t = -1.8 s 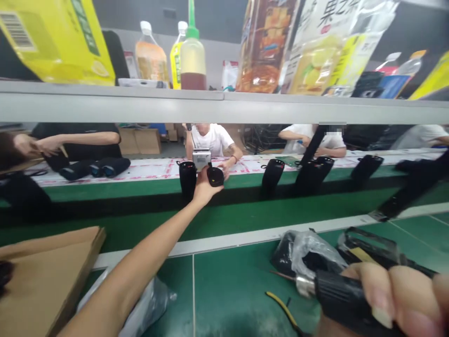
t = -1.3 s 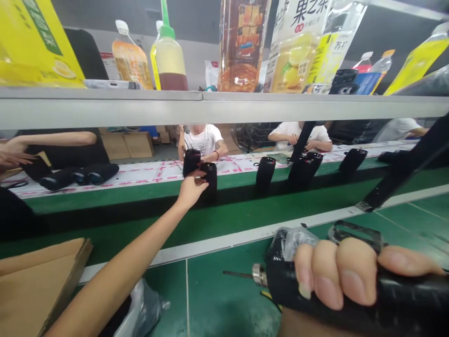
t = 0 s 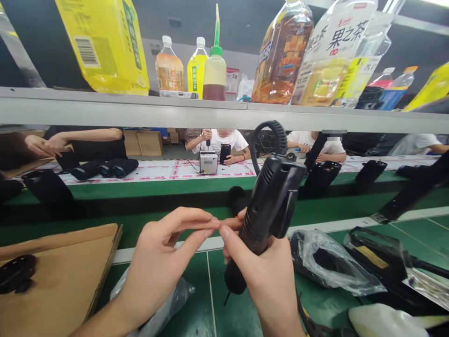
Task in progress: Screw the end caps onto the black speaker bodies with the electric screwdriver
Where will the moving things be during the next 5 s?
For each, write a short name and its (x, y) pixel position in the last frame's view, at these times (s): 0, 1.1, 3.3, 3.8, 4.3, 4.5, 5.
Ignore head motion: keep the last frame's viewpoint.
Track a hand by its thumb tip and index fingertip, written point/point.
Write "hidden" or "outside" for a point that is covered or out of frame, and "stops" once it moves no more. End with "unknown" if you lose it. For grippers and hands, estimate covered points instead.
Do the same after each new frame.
black electric screwdriver: (261, 217) (265, 217) hidden hidden hidden (304, 216) (243, 219)
left hand: (212, 227)/(212, 221) (221, 229)/(221, 215) unknown
right hand: (223, 223)/(232, 219) (232, 227)/(236, 228) unknown

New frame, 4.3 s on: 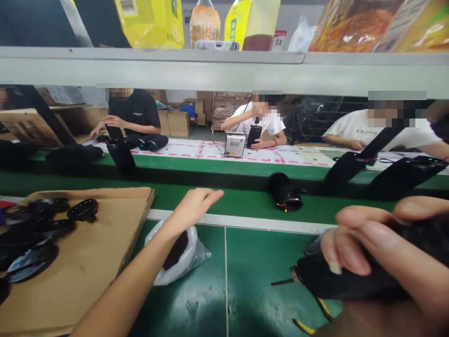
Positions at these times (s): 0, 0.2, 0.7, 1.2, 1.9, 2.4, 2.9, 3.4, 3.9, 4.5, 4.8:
black electric screwdriver: hidden (378, 202) (279, 196) (257, 200) (304, 197) (338, 189) (282, 192) (258, 201) (295, 200) (321, 204) (272, 206)
left hand: (223, 192)/(223, 198) (215, 193)/(220, 192) (218, 219)/(220, 213) (213, 228)/(230, 218) (209, 214)/(211, 214) (213, 215)/(212, 216) (218, 218)/(209, 211) (222, 226)/(211, 221) (221, 227)/(215, 217) (218, 221)/(219, 217) (219, 227)/(219, 215)

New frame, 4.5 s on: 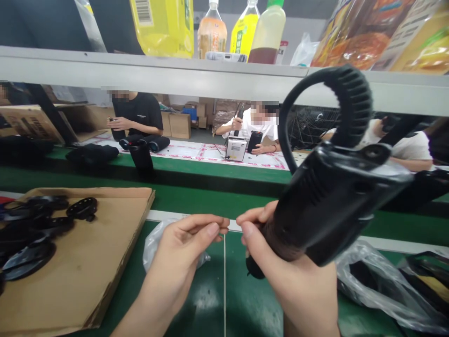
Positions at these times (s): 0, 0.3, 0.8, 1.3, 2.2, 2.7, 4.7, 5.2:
black electric screwdriver: (323, 211) (275, 211) (275, 211) (265, 216) (263, 224) (253, 225) (255, 216) (271, 210)
left hand: (221, 223)/(222, 219) (223, 229)/(223, 218) (220, 232)/(229, 222) (196, 227)/(236, 220) (212, 246)/(230, 220) (208, 245)/(230, 225) (204, 256)/(217, 229) (175, 262)/(178, 270)
right hand: (245, 220)/(251, 219) (234, 229)/(232, 216) (231, 225)/(237, 221) (236, 223)/(240, 213) (236, 230)/(233, 222) (233, 228)/(227, 222) (236, 239)/(233, 234) (238, 213)/(242, 213)

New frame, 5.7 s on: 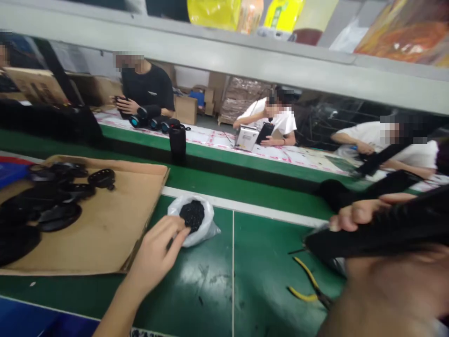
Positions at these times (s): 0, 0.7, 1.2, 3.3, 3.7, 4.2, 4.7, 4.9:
black electric screwdriver: (386, 229) (349, 306) outside outside outside (338, 301) (308, 225) (300, 206)
small black screw: hidden hidden (211, 277) outside outside hidden hidden hidden
left hand: (183, 228)/(184, 234) (196, 216)/(195, 220) (208, 282)/(207, 283) outside outside (209, 303)/(218, 297) (211, 279)/(210, 286) (219, 266)/(210, 273)
right hand: outside/(385, 206) outside/(304, 271) outside unknown

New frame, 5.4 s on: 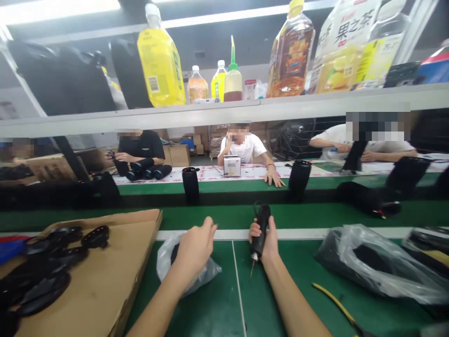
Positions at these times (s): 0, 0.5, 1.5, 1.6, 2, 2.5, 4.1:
black electric screwdriver: (260, 234) (259, 231) (256, 232) (256, 233) (256, 232) (255, 233) (251, 231)
black cylindrical speaker body: (191, 183) (191, 183) (191, 183) (191, 183) (191, 183) (191, 183) (209, 180)
left hand: (215, 229)/(213, 230) (191, 242)/(189, 235) (193, 258)/(189, 253) (195, 259)/(192, 254) (195, 256)/(191, 252) (179, 236)/(183, 240) (213, 172)/(209, 169)

